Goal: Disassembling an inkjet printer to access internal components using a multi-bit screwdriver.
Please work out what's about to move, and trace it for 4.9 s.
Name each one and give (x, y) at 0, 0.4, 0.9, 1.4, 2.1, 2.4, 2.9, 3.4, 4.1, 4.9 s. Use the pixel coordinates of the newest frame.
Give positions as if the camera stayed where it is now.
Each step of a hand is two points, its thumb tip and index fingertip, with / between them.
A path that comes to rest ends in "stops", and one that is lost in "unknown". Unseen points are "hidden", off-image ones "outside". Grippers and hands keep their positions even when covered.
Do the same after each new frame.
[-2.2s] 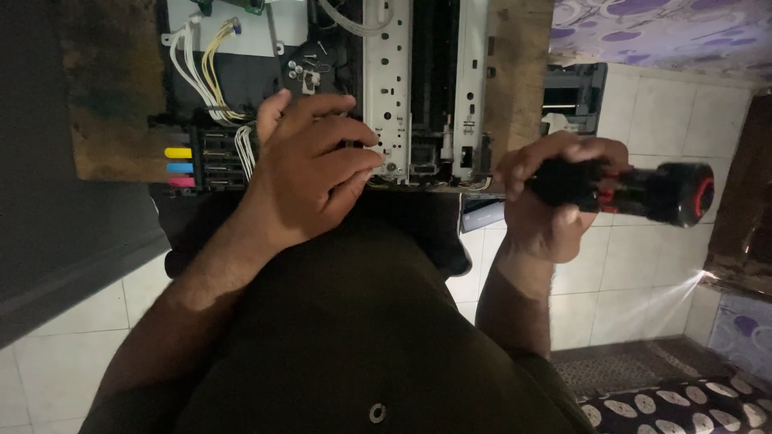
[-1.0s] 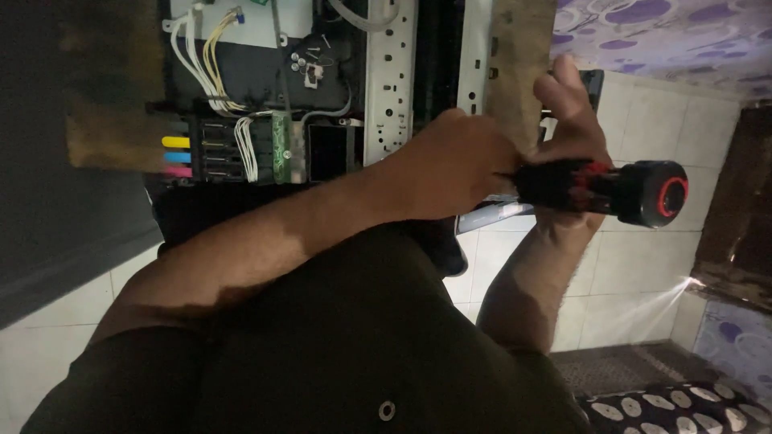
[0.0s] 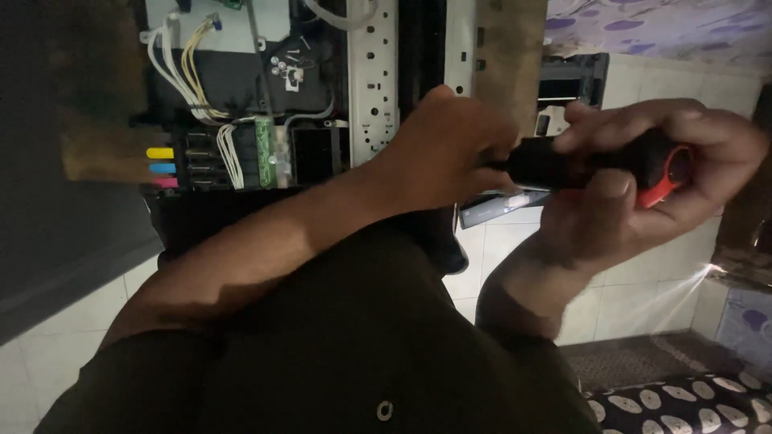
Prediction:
black and red multi-bit screwdriver: (585, 166) (575, 187) (578, 200) (583, 196) (584, 197) (573, 175) (566, 177) (582, 166) (596, 173) (577, 210)
left hand: (509, 191)/(495, 160) (486, 196)/(496, 179) (503, 188)/(505, 184) (497, 188)/(504, 183) (498, 188)/(512, 186) (501, 194)/(504, 167) (497, 188)/(516, 158) (505, 193)/(502, 168) (487, 178)/(483, 167) (470, 163)/(474, 165)
right hand: (617, 171)/(687, 125) (577, 240)/(709, 94) (597, 256)/(715, 91) (604, 244)/(639, 134) (592, 225)/(673, 124) (620, 240)/(735, 98) (517, 200)/(682, 87) (567, 183)/(673, 98) (575, 219)/(684, 115) (572, 245)/(634, 178)

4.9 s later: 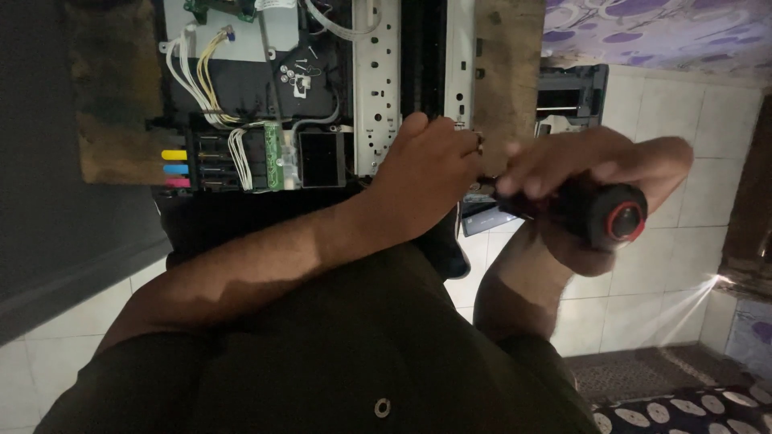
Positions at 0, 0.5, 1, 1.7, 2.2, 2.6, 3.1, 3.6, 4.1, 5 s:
black and red multi-bit screwdriver: (564, 205) (575, 188) (575, 176) (574, 191) (556, 175) (590, 185) (650, 204) (654, 210) (642, 198) (623, 187)
left hand: (465, 167)/(469, 169) (462, 177)/(455, 176) (463, 177)/(462, 171) (460, 184)/(458, 176) (458, 180)/(453, 176) (458, 183)/(455, 172) (457, 188)/(455, 173) (433, 155)/(429, 168) (272, 74)/(283, 69) (448, 218)/(454, 194)
right hand: (562, 240)/(615, 172) (693, 203)/(646, 124) (679, 193)/(629, 96) (686, 193)/(653, 96) (552, 213)/(575, 127) (596, 201)/(629, 132) (699, 238)/(733, 150) (711, 247)/(736, 157) (707, 235)/(718, 154) (682, 244)/(653, 147)

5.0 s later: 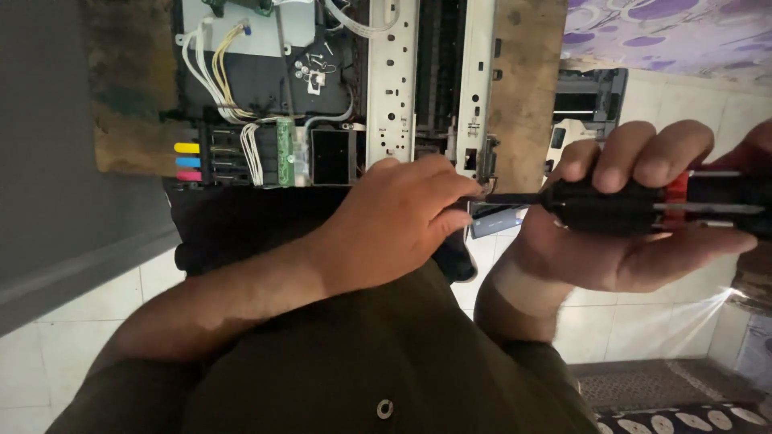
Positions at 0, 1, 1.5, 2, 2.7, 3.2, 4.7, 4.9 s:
black and red multi-bit screwdriver: (657, 201) (637, 174) (622, 163) (606, 153) (557, 176) (576, 189) (576, 181) (575, 176)
left hand: (468, 221)/(475, 197) (410, 198)/(426, 177) (417, 204)/(434, 184) (415, 206)/(431, 187) (495, 166)/(511, 154) (503, 166)/(505, 162) (496, 169)/(525, 155) (497, 174)/(515, 157)
right hand: (718, 264)/(696, 161) (668, 214)/(642, 126) (650, 207)/(617, 109) (634, 188)/(590, 98) (503, 176)/(519, 157) (599, 198)/(559, 183) (579, 220)/(621, 135) (552, 247)/(669, 85)

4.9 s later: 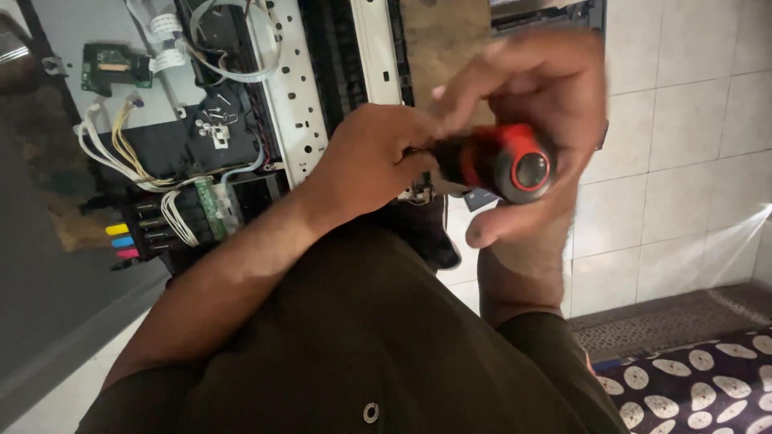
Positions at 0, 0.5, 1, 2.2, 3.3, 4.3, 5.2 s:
black and red multi-bit screwdriver: (480, 160) (468, 143) (469, 123) (466, 124) (480, 117) (481, 97) (487, 127)
left hand: (421, 166)/(435, 145) (419, 161)/(434, 145) (416, 152)/(411, 141) (439, 149)/(419, 140) (435, 150)/(432, 119) (434, 152)/(432, 98) (427, 142)/(428, 142)
right hand: (453, 246)/(509, 59) (416, 172)/(499, 28) (419, 160)/(512, 18) (389, 190)/(537, 1) (437, 133)/(488, 24) (458, 119)/(494, 23) (537, 203)/(467, 65)

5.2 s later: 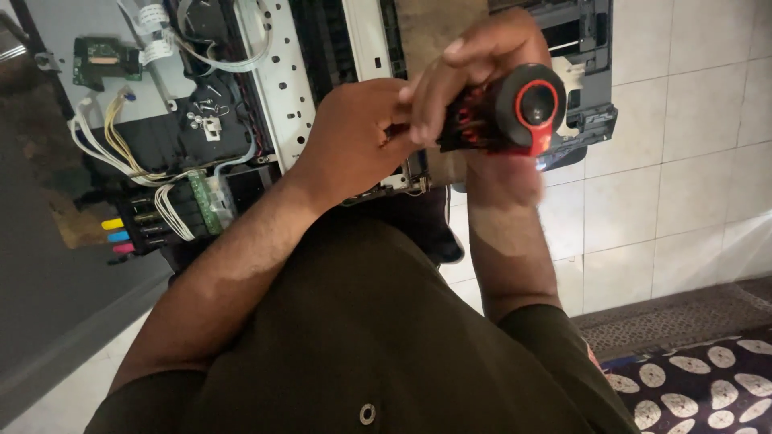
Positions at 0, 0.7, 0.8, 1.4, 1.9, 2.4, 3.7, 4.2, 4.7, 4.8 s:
black and red multi-bit screwdriver: (485, 118) (500, 98) (497, 97) (502, 115) (471, 145) (466, 132) (507, 131) (545, 134) stops
left hand: (425, 135)/(426, 135) (432, 145)/(422, 129) (432, 147)/(427, 128) (419, 144)/(426, 137) (404, 133)/(415, 130) (406, 127)/(405, 134) (428, 197)/(430, 125) (413, 209)/(410, 111) (411, 203)/(414, 106) (410, 206)/(413, 105)
right hand: (534, 196)/(461, 53) (521, 136)/(490, 59) (518, 130)/(483, 60) (516, 145)/(488, 81) (431, 165)/(444, 108) (479, 182)/(436, 97) (526, 178)/(487, 98) (584, 174)/(552, 106) (589, 182)/(551, 109) (589, 174)/(551, 106)

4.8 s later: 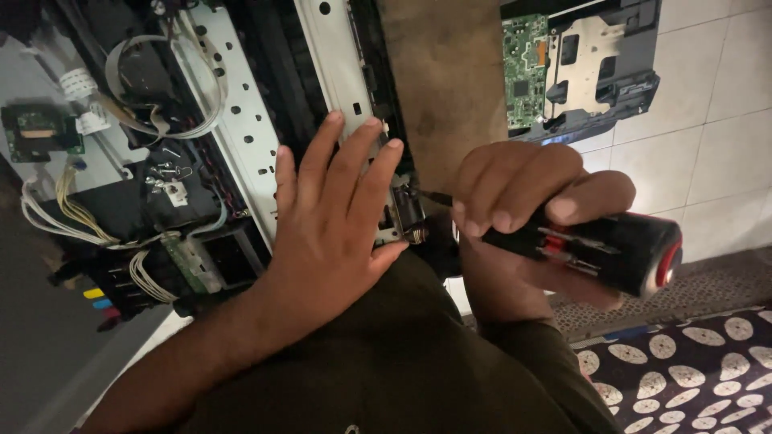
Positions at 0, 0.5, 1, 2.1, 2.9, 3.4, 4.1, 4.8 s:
black and red multi-bit screwdriver: (557, 241) (573, 225) (578, 143) (541, 152) (526, 155) (547, 152) (538, 151) (536, 156)
left hand: (400, 249)/(395, 148) (397, 249)/(395, 143) (392, 240)/(395, 137) (392, 224)/(398, 137) (397, 232)/(405, 139) (394, 230)/(403, 138) (399, 235)/(408, 142) (394, 229)/(408, 139)
right hand: (605, 303)/(562, 218) (633, 286)/(591, 204) (656, 171)/(597, 104) (578, 165)/(554, 107) (495, 193)/(505, 142) (481, 181)/(501, 150) (487, 165)/(500, 146) (496, 167)/(480, 168)

